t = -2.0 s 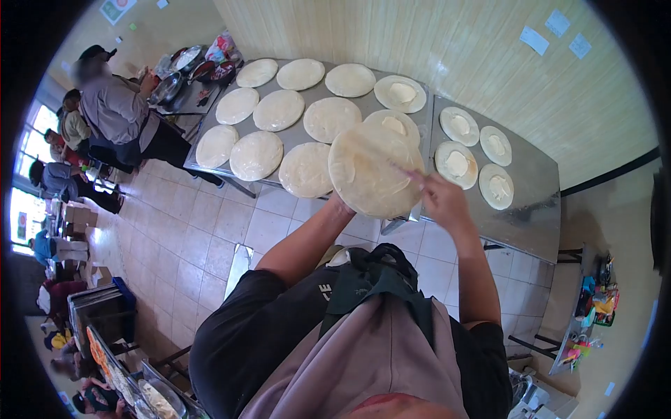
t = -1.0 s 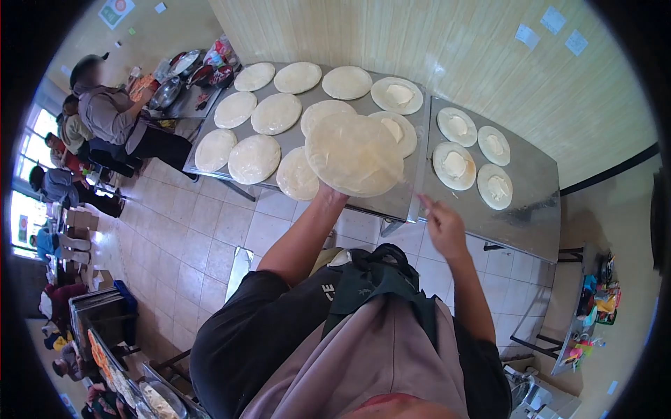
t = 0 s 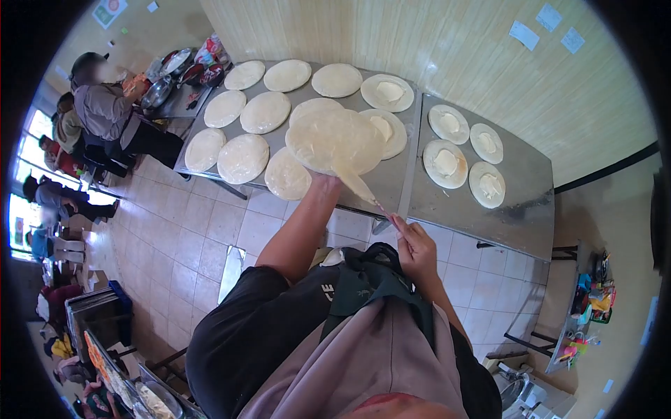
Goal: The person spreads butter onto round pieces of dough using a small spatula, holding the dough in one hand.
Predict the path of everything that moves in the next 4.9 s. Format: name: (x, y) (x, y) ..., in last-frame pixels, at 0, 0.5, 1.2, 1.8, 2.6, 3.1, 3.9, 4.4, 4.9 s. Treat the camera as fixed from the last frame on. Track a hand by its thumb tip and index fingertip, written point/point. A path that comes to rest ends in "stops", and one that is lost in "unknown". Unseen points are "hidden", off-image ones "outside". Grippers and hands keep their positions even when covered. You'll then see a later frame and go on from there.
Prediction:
spatula with pink handle: (369, 196) (431, 158) (388, 207) (402, 155) (456, 217) (448, 197) (410, 154) (375, 124) (385, 113)
round buttered dough: (334, 142) (359, 151) (328, 136) (374, 170) (362, 200) stops
round buttered dough: (385, 132) (385, 132) (385, 132) (385, 132) (385, 132) (385, 132) (376, 122) (358, 108) (342, 108)
left hand: (300, 135)/(326, 117) (323, 135)/(354, 123) (298, 142)/(326, 116) (356, 161)/(383, 151) (318, 170)/(343, 171) (353, 129)/(350, 138) (370, 121)/(384, 121) (353, 114)/(372, 111) (331, 113)/(358, 111)
right hand: (402, 236)/(397, 214) (455, 195)/(452, 180) (411, 244)/(406, 228) (422, 188)/(419, 171) (464, 252)/(465, 241) (457, 231)/(459, 221) (417, 183)/(420, 174) (385, 152)/(384, 138) (402, 142)/(396, 129)

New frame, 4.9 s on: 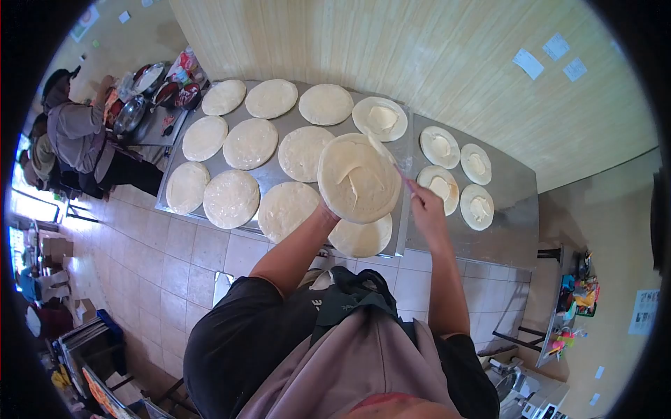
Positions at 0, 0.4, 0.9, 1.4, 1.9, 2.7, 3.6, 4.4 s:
spatula with pink handle: (394, 164) (378, 199) (425, 205) (422, 213) (411, 233) (404, 257) (421, 279) (434, 230)
round buttered dough: (360, 178) (386, 212) (405, 238) hidden hidden (403, 242) (397, 252) (401, 245)
left hand: (333, 162)/(362, 159) (349, 183)/(380, 180) (362, 199)/(392, 194) unknown
right hand: (411, 198)/(405, 182) (407, 226)/(396, 209) (438, 240)/(431, 223) (435, 251)/(429, 234) (436, 262)/(429, 247) (427, 290)/(425, 273) (462, 294)/(453, 280) (451, 267)/(451, 249)

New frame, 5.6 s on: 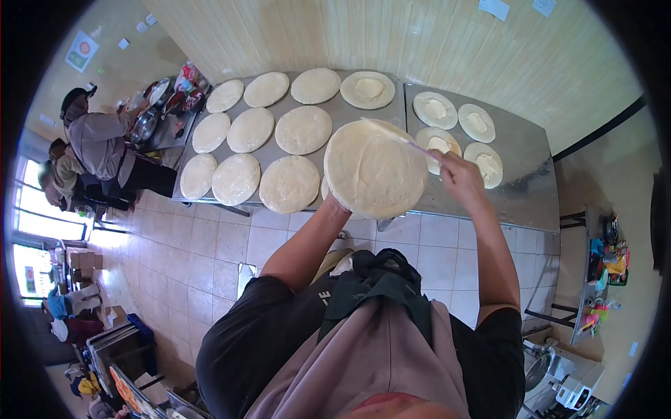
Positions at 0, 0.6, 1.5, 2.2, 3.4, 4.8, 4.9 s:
spatula with pink handle: (406, 141) (417, 149) (409, 207) (416, 184) (422, 160) (444, 155) (449, 159)
round buttered dough: hidden (374, 161) (361, 157) hidden hidden (359, 125) (359, 125)
right hand: (442, 169)/(432, 152) (455, 178)/(445, 166) (451, 232)/(441, 220) (444, 226)/(439, 206) (442, 193)/(441, 175) (459, 180)/(458, 171) (463, 186)/(462, 177)

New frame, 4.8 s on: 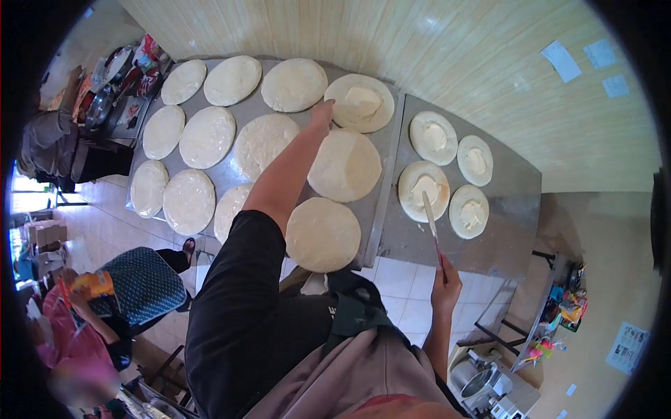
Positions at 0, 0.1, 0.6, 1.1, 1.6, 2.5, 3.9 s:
spatula with pink handle: (433, 230) (437, 234) (443, 194) (408, 191) (365, 252) (422, 260) (439, 282)
round buttered dough: (360, 103) (360, 102) (366, 112) (383, 194) (384, 217) (417, 271) (416, 274)
left hand: (335, 97)/(328, 103) (338, 95)/(333, 99) (317, 113)/(348, 97) (346, 174)/(375, 162) (345, 189)/(377, 174) (373, 240)/(406, 223) (373, 249)/(403, 228)
right hand: (440, 268)/(442, 255) (442, 273)/(445, 259) (447, 241)/(448, 224) (424, 225)/(420, 203) (416, 268)/(402, 251) (447, 284)/(441, 268) (462, 305)/(456, 292)

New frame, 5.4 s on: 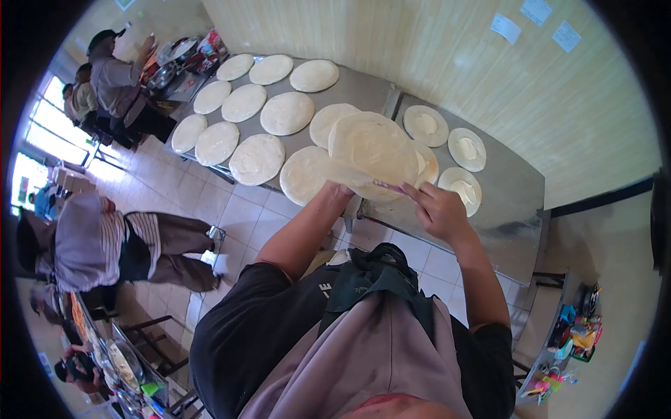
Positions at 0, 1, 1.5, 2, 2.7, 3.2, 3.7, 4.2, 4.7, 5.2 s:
spatula with pink handle: (369, 180) (435, 142) (463, 164) (460, 168) (415, 136) (436, 141) (427, 171) (414, 196) (420, 196) (449, 158)
round buttered dough: (373, 156) (380, 162) (375, 155) (382, 161) (392, 170) (392, 165) (387, 158) (382, 153) (384, 145) (390, 139)
left hand: (347, 133)/(375, 128) (360, 144)/(384, 140) (352, 138)/(377, 133) unknown
right hand: (419, 205)/(402, 185) (465, 181)/(459, 160) (491, 203)/(487, 182) (484, 206)/(480, 187) (455, 168)/(443, 149) (469, 172)/(460, 152) (457, 195)/(446, 179) (456, 212)/(443, 198) (456, 218)/(446, 206) (476, 190)/(470, 176)

